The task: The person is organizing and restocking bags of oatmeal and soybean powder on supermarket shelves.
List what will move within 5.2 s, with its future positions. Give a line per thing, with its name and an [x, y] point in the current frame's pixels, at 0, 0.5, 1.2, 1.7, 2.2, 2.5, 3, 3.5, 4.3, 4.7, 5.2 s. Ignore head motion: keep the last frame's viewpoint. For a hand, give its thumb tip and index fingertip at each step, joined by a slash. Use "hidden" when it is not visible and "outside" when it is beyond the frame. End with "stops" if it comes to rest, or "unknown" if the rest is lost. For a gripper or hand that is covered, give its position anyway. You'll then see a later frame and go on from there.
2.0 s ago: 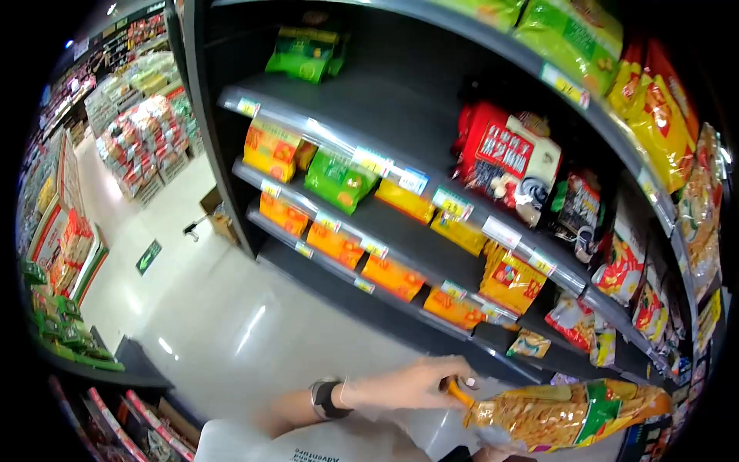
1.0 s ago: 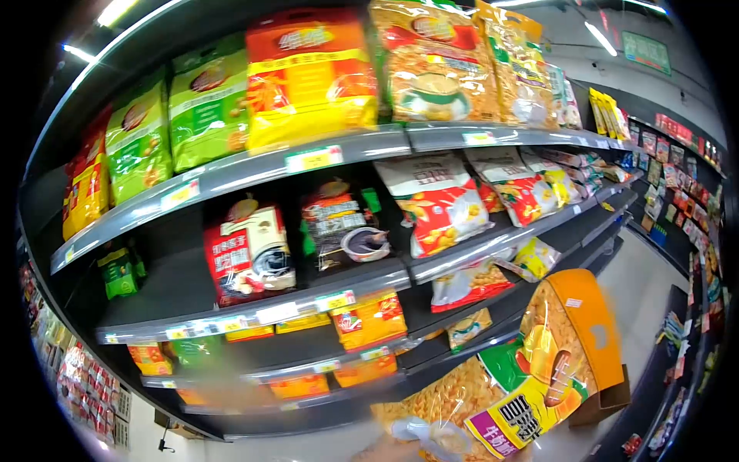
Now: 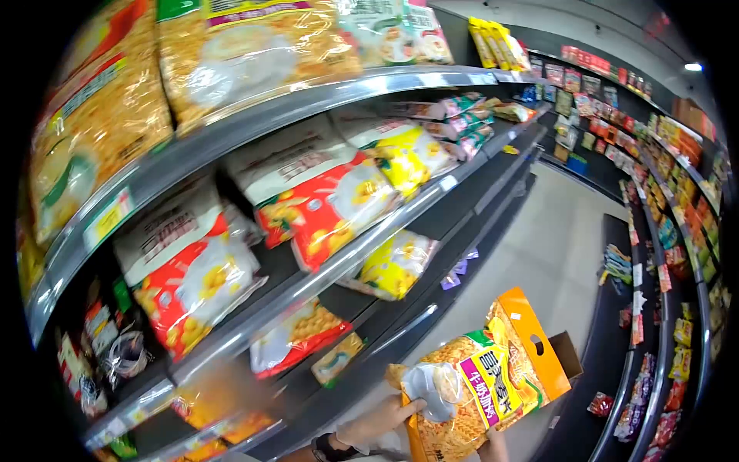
orange oatmeal bag: [479, 383] [526, 302] [485, 201] [466, 199] [460, 209] stops
left hand: [424, 402]/[426, 393] [485, 316]/[482, 325] [454, 229]/[450, 232] [436, 228]/[431, 217] [451, 224]/[447, 227] [450, 255]/[441, 259] [442, 281]/[438, 286] [444, 265]/[442, 270] [430, 276]/[438, 287] [425, 253]/[433, 261] [439, 231]/[444, 240]

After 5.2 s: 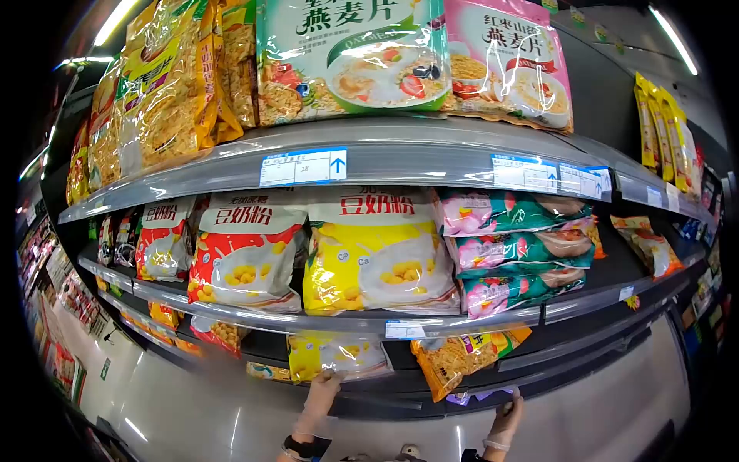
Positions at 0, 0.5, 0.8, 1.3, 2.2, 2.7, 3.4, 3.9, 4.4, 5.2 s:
left hand: [342, 369]/[340, 381] [299, 346]/[297, 359] [229, 294]/[223, 286] [289, 215]/[254, 148] [302, 204]/[308, 149] [296, 201]/[310, 148] [446, 180]/[455, 131] [490, 135]/[474, 130] [480, 139]/[471, 129] [482, 135]/[459, 133]
right hand: [519, 392]/[514, 393] [601, 389]/[595, 396] [674, 334]/[667, 349] [580, 248]/[585, 216] [542, 246]/[537, 174] [567, 241]/[559, 173] [620, 104]/[619, 106] [594, 65]/[587, 63] [551, 50]/[560, 59] [567, 55]/[569, 59]

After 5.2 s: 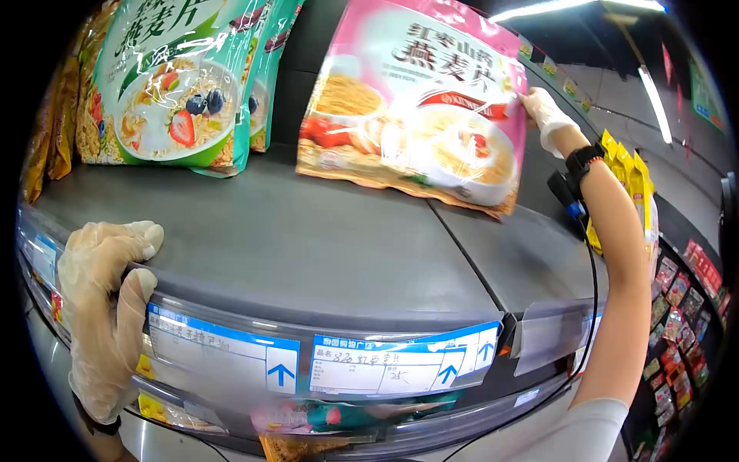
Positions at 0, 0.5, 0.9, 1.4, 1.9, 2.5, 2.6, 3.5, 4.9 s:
pink oatmeal bag: [418, 106] [489, 124] [495, 118] [556, 149] [558, 207] [558, 207] hidden hidden hidden
left hand: [148, 266]/[138, 248] [146, 271]/[138, 250] [141, 264]/[139, 244] [138, 266]/[140, 244] [128, 242]/[123, 226] [122, 230]/[115, 214] [124, 229]/[115, 207] outside outside
right hand: [515, 90]/[517, 97] [527, 69]/[526, 44] [445, 186]/[413, 149] [537, 211]/[512, 184] [618, 232]/[623, 234] [483, 408]/[494, 396] [460, 419]/[475, 393] [505, 458]/outside outside

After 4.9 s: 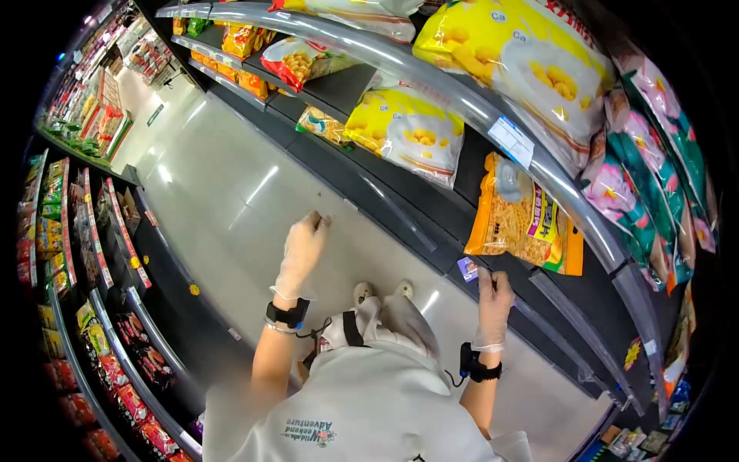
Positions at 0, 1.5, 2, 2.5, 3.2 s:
left hand: [327, 214]/[319, 225] [338, 146]/[336, 142] [296, 158]/[300, 161] [266, 158]/[270, 162] [203, 114]/[210, 116]
right hand: [482, 271]/[487, 275] [408, 227]/[415, 221] [399, 209]/[400, 206] [352, 171]/[354, 177] [281, 82]/[295, 99]

